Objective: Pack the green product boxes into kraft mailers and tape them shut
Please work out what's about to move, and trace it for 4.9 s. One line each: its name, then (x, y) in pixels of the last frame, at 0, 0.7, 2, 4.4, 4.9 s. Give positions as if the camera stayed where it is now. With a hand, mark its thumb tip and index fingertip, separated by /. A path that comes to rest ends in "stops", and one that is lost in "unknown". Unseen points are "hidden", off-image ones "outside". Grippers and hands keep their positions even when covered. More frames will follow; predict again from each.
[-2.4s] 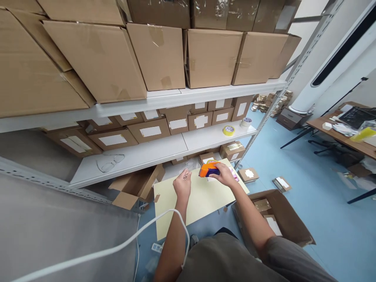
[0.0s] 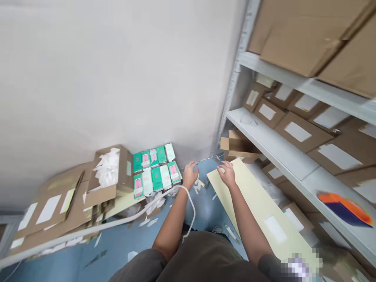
green product box: (174, 172) (167, 171) (178, 156) (244, 195) (247, 193)
left hand: (198, 169)/(199, 163) (170, 179)/(170, 176) (179, 164)/(175, 156) (241, 197)/(246, 188) (243, 195)/(251, 188)
right hand: (218, 167)/(217, 168) (171, 162)/(171, 156) (181, 161)/(182, 152) (240, 199)/(249, 197) (247, 197)/(252, 192)

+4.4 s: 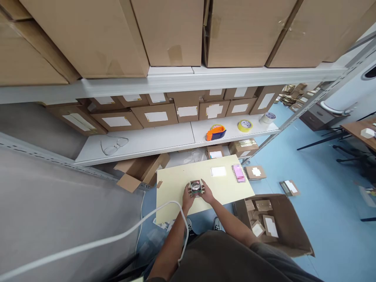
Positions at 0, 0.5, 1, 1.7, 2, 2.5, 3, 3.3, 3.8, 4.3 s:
pink tumbler with metal rim: (196, 186) (195, 185) (194, 182) (199, 174) (195, 178) (192, 172) (191, 165) (190, 163) (189, 167) (189, 173)
left hand: (197, 194)/(191, 183) (196, 191)/(193, 180) (197, 190)/(194, 180) (198, 190)/(188, 171) (200, 174)/(192, 162) (197, 167)/(189, 155) (194, 162)/(189, 153) (195, 160)/(189, 149) (191, 165)/(183, 148) (191, 171)/(187, 159)
right hand: (198, 194)/(199, 183) (198, 188)/(196, 180) (195, 189)/(196, 181) (197, 172)/(200, 164) (193, 173)/(195, 163) (190, 185)/(193, 158) (188, 180)/(196, 154) (186, 180)/(193, 154) (189, 181)/(195, 155) (198, 186)/(197, 169)

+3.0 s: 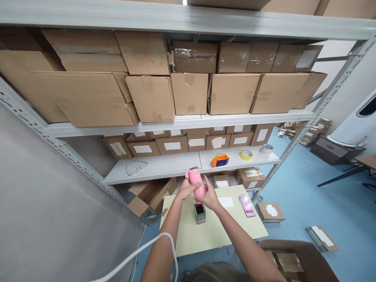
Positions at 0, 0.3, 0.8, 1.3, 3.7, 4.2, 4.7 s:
green product box: (200, 214) (200, 214) (200, 214) (200, 214) (171, 205) stops
pink tumbler with metal rim: (197, 184) (197, 182) (196, 187) (196, 194) (170, 203) (171, 200) (171, 200)
left hand: (200, 181)/(196, 174) (201, 179)/(197, 171) (198, 183)/(192, 170) (198, 191)/(195, 181) (170, 210)/(166, 199) (196, 189)/(197, 180) (211, 187)/(211, 184)
right hand: (194, 199)/(202, 176) (192, 198)/(200, 175) (195, 200)/(202, 177) (204, 212)/(204, 194) (173, 208)/(175, 197) (209, 191)/(207, 182) (219, 161)/(217, 157)

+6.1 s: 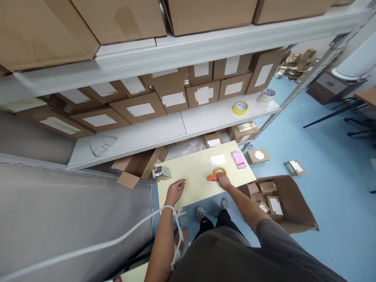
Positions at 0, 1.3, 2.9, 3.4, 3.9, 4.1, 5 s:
left hand: (184, 183)/(187, 180) outside unknown
right hand: (220, 179)/(217, 176) outside/(133, 277) outside outside outside unknown

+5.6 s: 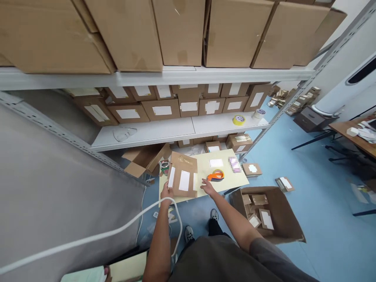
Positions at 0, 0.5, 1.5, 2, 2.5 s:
kraft mailer box with white labels: (183, 176) (191, 171) (188, 173) (188, 176) (187, 177)
left hand: (175, 185)/(171, 182) (191, 180)/(188, 179) unknown
right hand: (199, 186)/(200, 179) (200, 190)/(196, 180) (202, 170)/(198, 169) (198, 170)/(199, 172) (201, 169)/(199, 172)

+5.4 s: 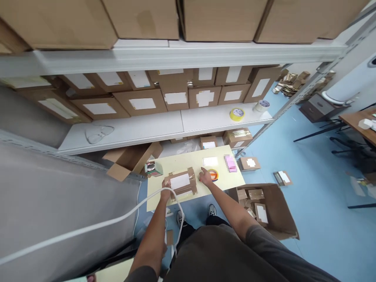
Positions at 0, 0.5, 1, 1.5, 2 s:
orange and blue tape dispenser: (210, 175) (210, 175) (206, 171) (186, 185) (186, 188)
right hand: (198, 173)/(198, 169) (208, 183)/(207, 177) (204, 179)/(205, 171) (188, 192)/(189, 185) (188, 194)/(187, 185)

